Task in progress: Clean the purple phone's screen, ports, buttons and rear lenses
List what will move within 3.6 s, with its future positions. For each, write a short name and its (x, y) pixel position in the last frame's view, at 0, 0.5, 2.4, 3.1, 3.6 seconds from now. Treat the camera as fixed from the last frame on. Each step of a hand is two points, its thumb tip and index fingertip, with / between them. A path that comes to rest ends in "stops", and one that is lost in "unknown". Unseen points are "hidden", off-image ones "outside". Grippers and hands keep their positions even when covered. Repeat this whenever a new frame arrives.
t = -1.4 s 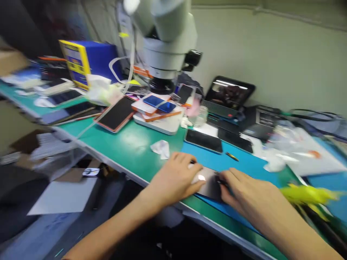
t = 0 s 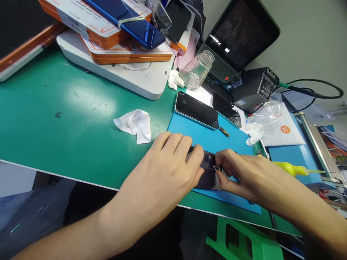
metal tweezers: (218, 168) hidden (202, 196) (200, 192) (199, 187)
left hand: (197, 162)/(194, 152) (198, 163)/(194, 150) (212, 178)/(212, 177) stops
right hand: (215, 170)/(221, 168) (219, 172)/(223, 175) (227, 182)/(219, 186) stops

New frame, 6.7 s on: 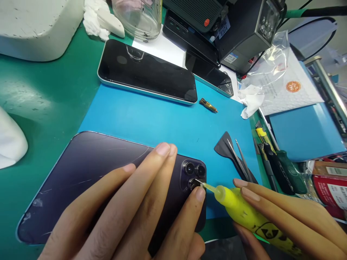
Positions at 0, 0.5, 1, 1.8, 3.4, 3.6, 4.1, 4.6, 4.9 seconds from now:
white cleaning cloth: (11, 139) (11, 139) (11, 139) (11, 139) (131, 159) (192, 168) (181, 170) (178, 175) (184, 168)
metal tweezers: (240, 160) (240, 160) (240, 160) (240, 160) (240, 160) (236, 163) stops
yellow needle-tip squeeze bottle: hidden hidden (296, 191) (298, 154) (315, 158) stops

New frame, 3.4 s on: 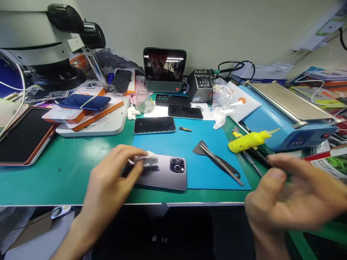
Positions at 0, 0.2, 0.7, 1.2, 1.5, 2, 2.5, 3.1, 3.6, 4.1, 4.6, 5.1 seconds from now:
white cleaning cloth: (147, 160) (179, 163) (176, 166) (174, 169) (177, 166) (164, 162) (168, 163) (169, 160) (174, 165) (173, 163) (176, 163) (178, 164)
metal tweezers: (221, 163) (218, 160) (218, 161) (217, 160) (217, 160) (216, 159) (214, 157) (213, 157) (214, 159) (216, 162) (215, 160) (225, 157)
left hand: (141, 158)/(146, 154) (175, 168)/(181, 164) (176, 177)/(180, 167) (175, 180)/(178, 170) (176, 177)/(181, 168) (160, 164)/(165, 159) (170, 169)/(176, 162) (170, 169)/(177, 162) (177, 169)/(186, 163) (177, 174)/(185, 163) (179, 181)/(187, 170) (182, 184)/(192, 172)

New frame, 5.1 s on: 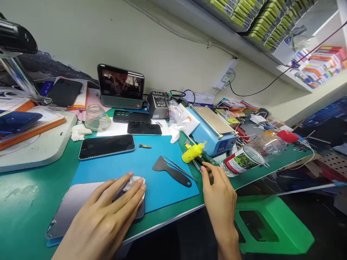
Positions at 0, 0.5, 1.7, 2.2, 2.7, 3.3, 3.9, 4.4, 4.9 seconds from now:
white cleaning cloth: (136, 184) (120, 194) (102, 193) hidden hidden (132, 181) (135, 189) (104, 173) (104, 186)
small gray-handled brush: (200, 167) (208, 172) (149, 173) (157, 169) (165, 165) (177, 166) (177, 170) (191, 175) (173, 168)
left hand: (137, 208)/(149, 190) (119, 213)/(133, 199) (79, 219)/(98, 194) unknown
right hand: (202, 168)/(201, 165) (206, 175)/(214, 173) (154, 173)/(146, 175) unknown

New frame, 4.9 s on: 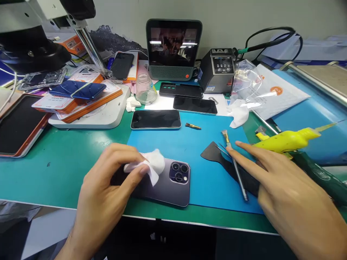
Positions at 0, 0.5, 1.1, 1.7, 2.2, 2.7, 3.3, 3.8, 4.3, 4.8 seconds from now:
white cleaning cloth: (149, 164) (185, 184) (177, 156) (172, 170) (166, 171) (159, 172) (162, 168) (162, 175) (168, 178) (168, 218)
metal tweezers: (225, 151) (225, 151) (225, 151) (225, 151) (225, 151) (246, 160) (271, 206) (228, 199) (230, 192) (198, 202)
small gray-handled brush: (235, 166) (198, 153) stops
left hand: (143, 162)/(143, 167) (156, 196)/(160, 187) (169, 191)/(161, 161) (169, 190)/(156, 171) unknown
right hand: (258, 171)/(227, 147) (199, 183)/(191, 171) (180, 176)/(172, 161) (185, 177)/(178, 174) (204, 218)/(200, 189) (239, 161)/(240, 158) (253, 203)/(257, 184) (203, 189)/(194, 173) (219, 176)/(202, 185) (206, 186)/(195, 188)

